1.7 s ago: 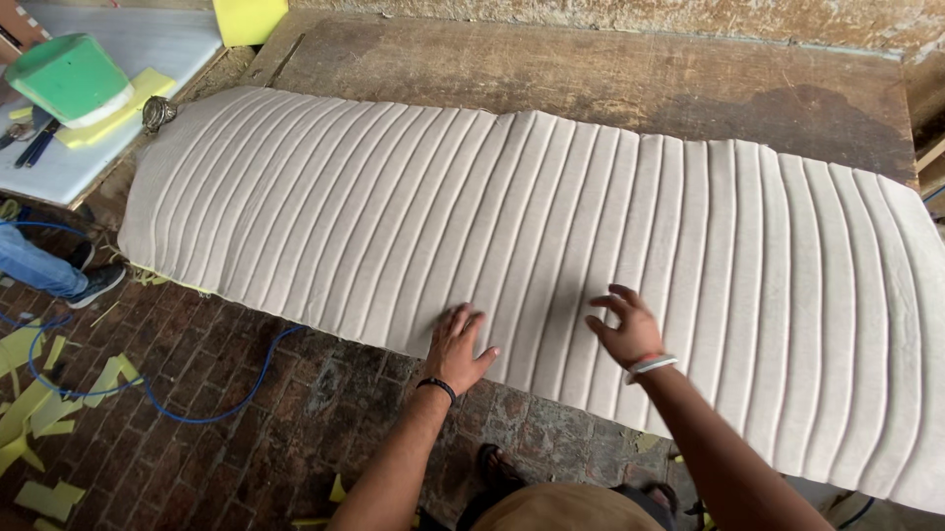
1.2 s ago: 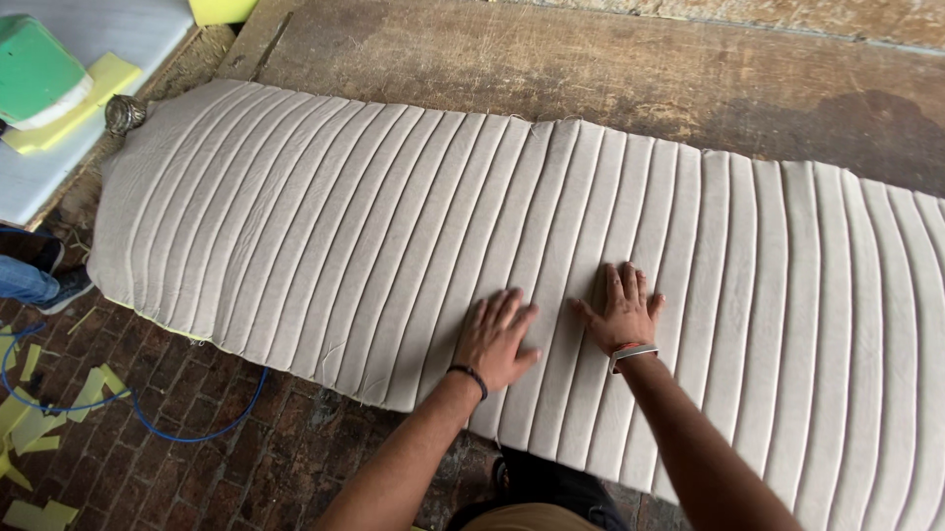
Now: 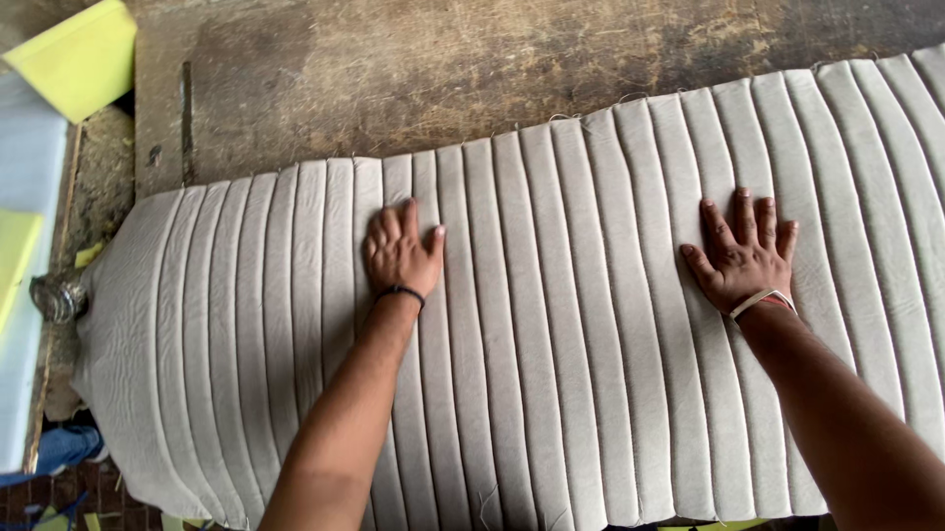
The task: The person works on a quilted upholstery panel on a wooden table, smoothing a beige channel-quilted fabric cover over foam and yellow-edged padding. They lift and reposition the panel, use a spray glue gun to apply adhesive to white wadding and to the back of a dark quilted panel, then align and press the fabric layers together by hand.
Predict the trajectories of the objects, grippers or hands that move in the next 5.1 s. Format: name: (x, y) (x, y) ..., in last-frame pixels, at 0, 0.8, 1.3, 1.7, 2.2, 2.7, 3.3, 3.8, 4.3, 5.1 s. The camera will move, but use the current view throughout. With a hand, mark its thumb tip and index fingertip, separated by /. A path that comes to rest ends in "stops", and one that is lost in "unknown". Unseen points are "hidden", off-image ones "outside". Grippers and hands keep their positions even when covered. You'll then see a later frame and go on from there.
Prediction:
left hand: (445, 229)/(414, 200) (448, 284)/(407, 248) (522, 358)/(499, 302) (576, 452)/(573, 366) (556, 384)/(587, 384) (583, 419)/(574, 363) (575, 221)/(549, 173) (392, 310)/(368, 262) (334, 261)/(316, 218) (311, 265)/(304, 216)
right hand: (686, 248)/(710, 200) (453, 209)/(475, 167) (457, 194)/(475, 163) (494, 255)/(490, 211) (637, 423)/(632, 357) (618, 403)/(628, 340) (589, 199)/(605, 160) (595, 179)/(605, 141) (351, 264)/(351, 211) (332, 229)/(359, 195)

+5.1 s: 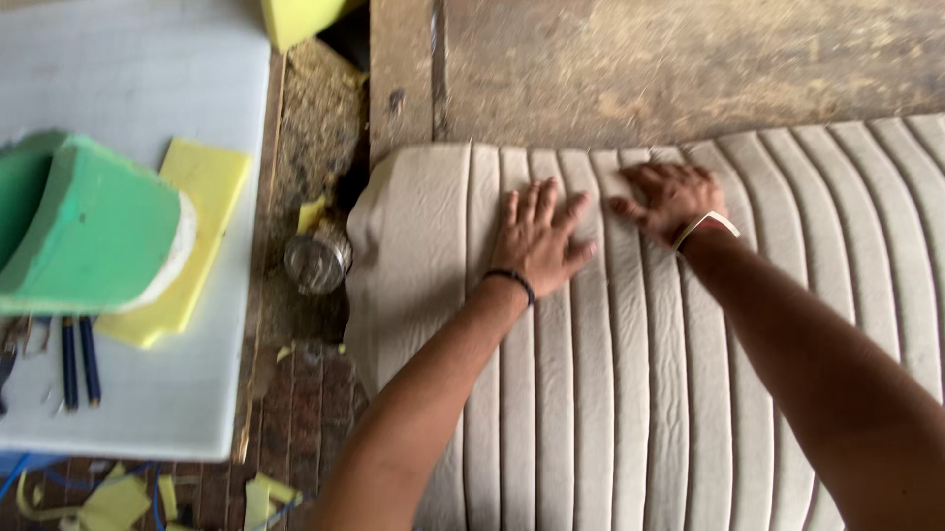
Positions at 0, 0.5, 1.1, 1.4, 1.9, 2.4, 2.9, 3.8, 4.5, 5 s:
left hand: (599, 242)/(586, 184) (574, 473)/(590, 379) (551, 401)/(587, 377) (559, 445)/(575, 382) (376, 372)/(356, 346) (392, 265)/(322, 195) (374, 277)/(312, 216) (334, 358)/(231, 278) (267, 334)/(314, 289) (231, 342)/(174, 275)
right hand: (609, 203)/(626, 167) (590, 328)/(607, 261) (625, 436)/(626, 388) (622, 434)/(626, 386) (603, 400)/(629, 370) (458, 390)/(483, 331) (464, 404)/(489, 338) (465, 399)/(491, 335) (464, 390)/(493, 322) (459, 384)/(489, 316)

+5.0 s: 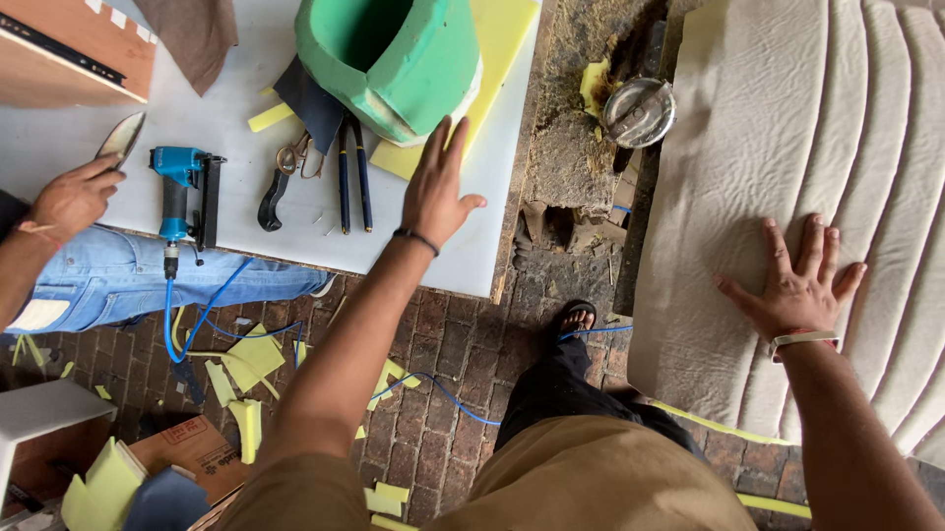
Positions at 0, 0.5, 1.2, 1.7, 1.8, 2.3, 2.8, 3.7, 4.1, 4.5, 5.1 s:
metal spray glue gun: (638, 111) (638, 111) (638, 111) (636, 100) (637, 98) (651, 78) (657, 30) (691, 167) outside outside outside
left hand: (483, 204)/(463, 119) (480, 261)/(443, 172) (442, 244)/(417, 183) (488, 318)/(482, 293) (493, 327)/(487, 305) (563, 324)/(558, 295) (622, 222)/(601, 192) (657, 321)/(652, 316) (820, 448)/(800, 435) outside (921, 528)/(922, 481)
right hand: (715, 286)/(770, 219) (715, 273)/(767, 206) (672, 243)/(727, 181) (607, 139)/(688, 52) (605, 137)/(682, 50) (619, 128)/(690, 59) (637, 79)/(700, 2) (629, 321)/(664, 262) (808, 459)/(902, 421) outside outside

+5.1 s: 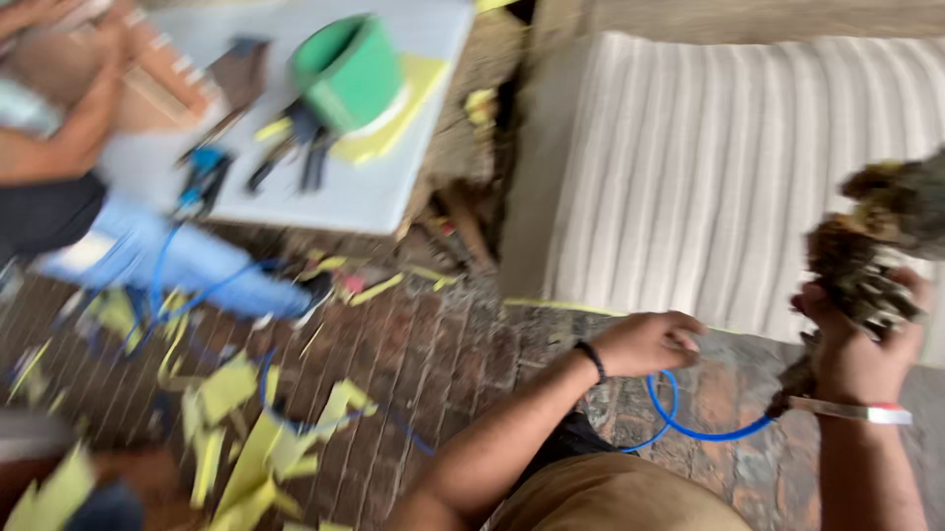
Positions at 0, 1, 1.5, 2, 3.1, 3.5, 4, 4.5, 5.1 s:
beige channel-quilted fabric cover with dark backing: (731, 184) (731, 184) (731, 184) (731, 184) (862, 98) (720, 144) (718, 198) (736, 193) (783, 178)
metal spray glue gun: (879, 236) hidden hidden hidden outside outside outside outside outside
left hand: (694, 361)/(701, 335) outside outside outside outside outside (684, 239)/(632, 214) (759, 312)/(738, 319) (910, 389)/(880, 379)
right hand: (813, 294)/(868, 274) outside outside unknown

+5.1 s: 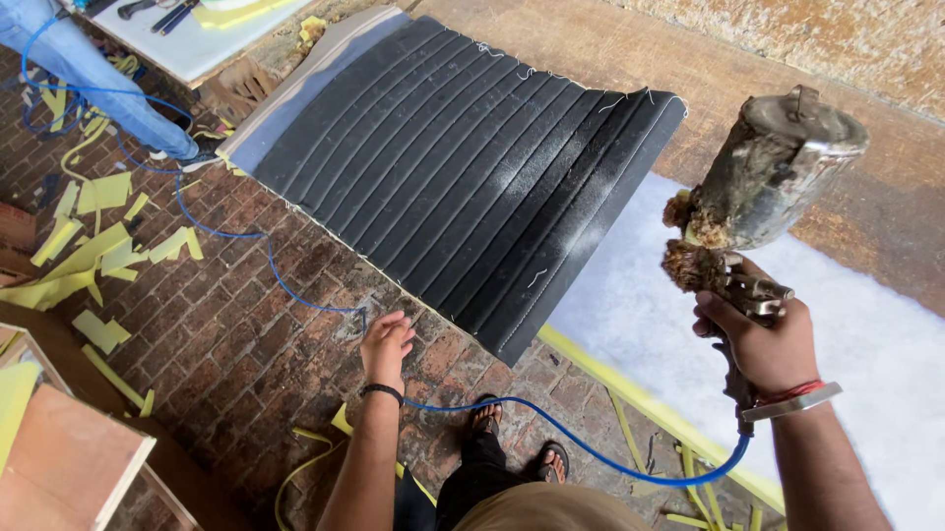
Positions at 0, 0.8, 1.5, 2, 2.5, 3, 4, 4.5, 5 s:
metal spray glue gun: (743, 209) (554, 70) (588, 87) (546, 48) (585, 163) (535, 127) (638, 248) (528, 84) (809, 337)
left hand: (406, 324)/(403, 315) (361, 287)/(361, 281) (358, 254)/(362, 249) (378, 240)/(383, 235) (389, 245)/(393, 240) (373, 249)/(377, 244) (393, 255)/(398, 250) (388, 254)/(392, 249) (452, 264)/(459, 261)
right hand: (704, 301)/(706, 272) (527, 152)/(530, 136) (548, 166)/(559, 160) (507, 122)/(517, 105) (544, 222)/(550, 226) (495, 201)/(505, 193) (581, 311)/(594, 305) (485, 155)/(498, 135) (715, 375)/(733, 366)

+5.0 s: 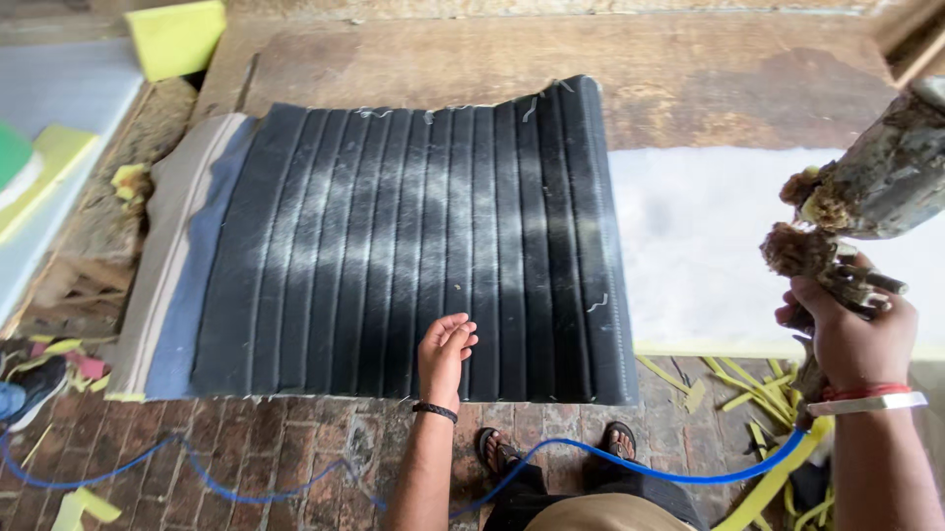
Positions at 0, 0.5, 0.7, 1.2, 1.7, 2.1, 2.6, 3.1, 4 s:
metal spray glue gun: (856, 207) outside outside outside outside outside outside outside outside
left hand: (463, 327)/(465, 319) (565, 315)/(566, 309) (588, 318)/(590, 311) (668, 328)/(668, 322) (725, 328)/(724, 323) (738, 340)/(736, 333) (693, 341)/(692, 333) (643, 348)/(643, 340) (655, 341)/(655, 333)
right hand: (799, 280)/(805, 264) (926, 361)/(942, 338) (901, 357)/(901, 331) outside outside outside outside outside outside

